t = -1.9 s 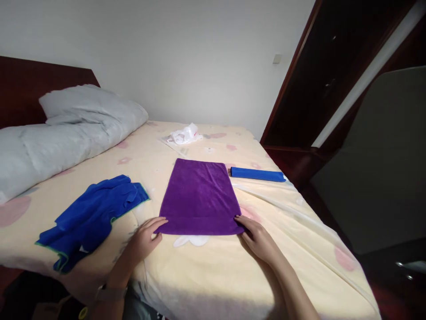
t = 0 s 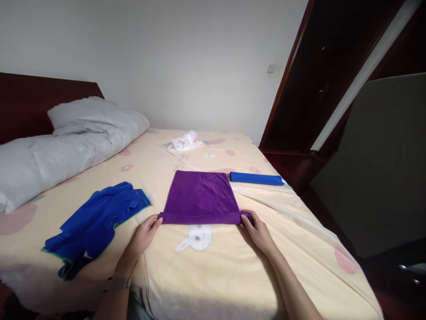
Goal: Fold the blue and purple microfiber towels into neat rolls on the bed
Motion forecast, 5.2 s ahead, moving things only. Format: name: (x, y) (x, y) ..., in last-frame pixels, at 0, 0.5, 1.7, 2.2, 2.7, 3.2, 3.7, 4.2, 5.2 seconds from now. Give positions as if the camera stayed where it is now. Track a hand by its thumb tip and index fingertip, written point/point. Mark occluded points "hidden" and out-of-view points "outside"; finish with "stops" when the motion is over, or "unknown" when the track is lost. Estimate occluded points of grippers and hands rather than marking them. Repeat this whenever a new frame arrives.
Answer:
purple microfiber towel: (201, 197) (201, 204) (202, 213) (201, 210) (201, 203) (201, 209) (201, 207) (200, 208) (201, 218)
left hand: (162, 221)/(163, 217) (159, 233)/(170, 222) (159, 231)/(158, 228) (161, 233)/(165, 224) (165, 215)/(161, 208) (157, 223)/(158, 219) (160, 227)/(165, 217) (160, 225)/(167, 214) (163, 224)/(161, 217)
right hand: (243, 216)/(239, 212) (245, 232)/(237, 223) (250, 227)/(250, 224) (246, 231)/(240, 224) (240, 216)/(242, 208) (246, 220)/(243, 219) (243, 225)/(238, 216) (241, 228)/(236, 217) (243, 227)/(242, 219)

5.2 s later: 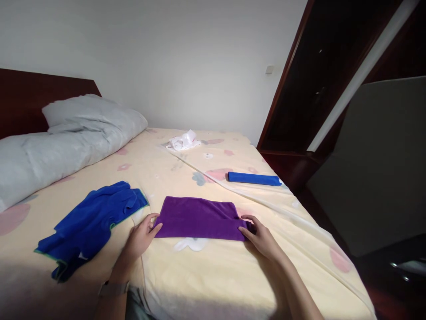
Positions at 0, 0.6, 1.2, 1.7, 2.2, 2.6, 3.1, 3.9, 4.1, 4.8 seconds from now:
purple microfiber towel: (199, 219) (199, 215) (202, 219) (201, 214) (207, 212) (212, 223) (216, 214) (216, 228) (218, 225) (230, 217)
left hand: (160, 224)/(158, 217) (159, 225)/(161, 217) (157, 216)/(154, 217) (161, 218)/(170, 205) (167, 203)/(166, 197) (176, 211)/(177, 209) (178, 215)/(180, 211) (185, 217)/(183, 216) (184, 217)/(182, 218) (193, 204)/(195, 206)
right hand: (240, 227)/(239, 220) (241, 228)/(237, 222) (243, 219)/(242, 221) (239, 227)/(233, 212) (247, 213)/(244, 210) (256, 217)/(251, 212) (259, 221)/(257, 212) (256, 224)/(256, 223) (259, 219)/(260, 222) (277, 209)/(275, 210)

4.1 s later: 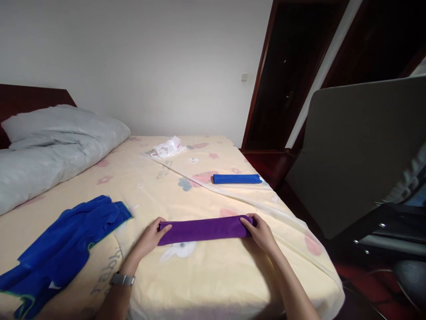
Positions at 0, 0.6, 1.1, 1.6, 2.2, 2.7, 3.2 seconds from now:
purple microfiber towel: (204, 229) (215, 220) (245, 187) (248, 186) stops
blue microfiber towel: (63, 240) (63, 240) (63, 240) (63, 240) (56, 243) (45, 246) (136, 265)
left hand: (170, 225)/(168, 227) (179, 210)/(181, 213) (219, 180)/(220, 181) unknown
right hand: (242, 218)/(243, 221) (256, 206)/(255, 207) (274, 180)/(272, 181) (276, 187)/(273, 186) (198, 243)/(196, 244) (193, 244)/(192, 245) (212, 226)/(200, 244)

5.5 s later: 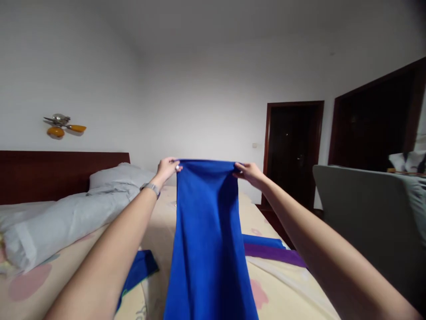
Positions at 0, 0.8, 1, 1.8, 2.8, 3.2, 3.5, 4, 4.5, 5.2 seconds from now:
blue microfiber towel: (208, 244) (206, 271) (207, 274) (207, 270) (205, 273) (207, 274) (207, 274) (207, 275) (206, 272) (205, 265)
left hand: (185, 160)/(184, 160) (180, 316)/(178, 318) outside outside outside outside outside outside outside (170, 310)/(170, 312)
right hand: (242, 147)/(236, 164) (246, 313)/outside outside (246, 307)/outside (246, 316)/outside outside outside outside outside (248, 310)/outside

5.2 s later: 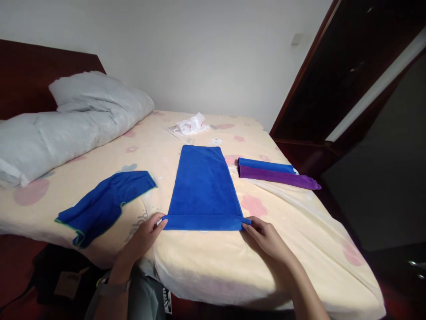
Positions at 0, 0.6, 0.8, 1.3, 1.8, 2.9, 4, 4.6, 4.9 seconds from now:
left hand: (165, 220)/(167, 220) (168, 227)/(166, 222) (166, 224)/(165, 223) (183, 231)/(191, 225) (175, 235)/(182, 216) (164, 213)/(164, 216) (161, 230)/(171, 220) (167, 217)/(164, 222) (167, 218)/(163, 219)
right hand: (245, 223)/(242, 227) (242, 223)/(238, 227) (241, 223)/(239, 227) (233, 226)/(230, 219) (229, 242)/(220, 219) (243, 215)/(237, 216) (243, 228)/(235, 218) (245, 219)/(241, 221) (243, 219)/(244, 216)

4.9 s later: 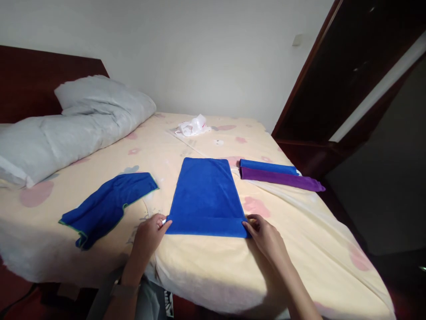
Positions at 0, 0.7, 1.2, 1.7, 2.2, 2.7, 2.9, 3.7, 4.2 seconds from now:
blue microfiber towel: (206, 196) (206, 192) (207, 197) (207, 199) (206, 199) (207, 195) (207, 206) stops
left hand: (169, 220)/(165, 221) (167, 222)/(171, 214) (168, 216)/(169, 217) (170, 221)/(165, 230) (166, 232)/(176, 220) (169, 216)/(170, 211) (169, 220)/(169, 218) (172, 219)/(167, 224) (175, 216)/(168, 221)
right hand: (245, 221)/(247, 218) (245, 222)/(240, 215) (249, 220)/(244, 223) (247, 219)/(246, 217) (246, 240)/(235, 224) (246, 218)/(242, 218) (247, 223)/(246, 233) (246, 221)/(243, 219) (245, 220)/(246, 216)

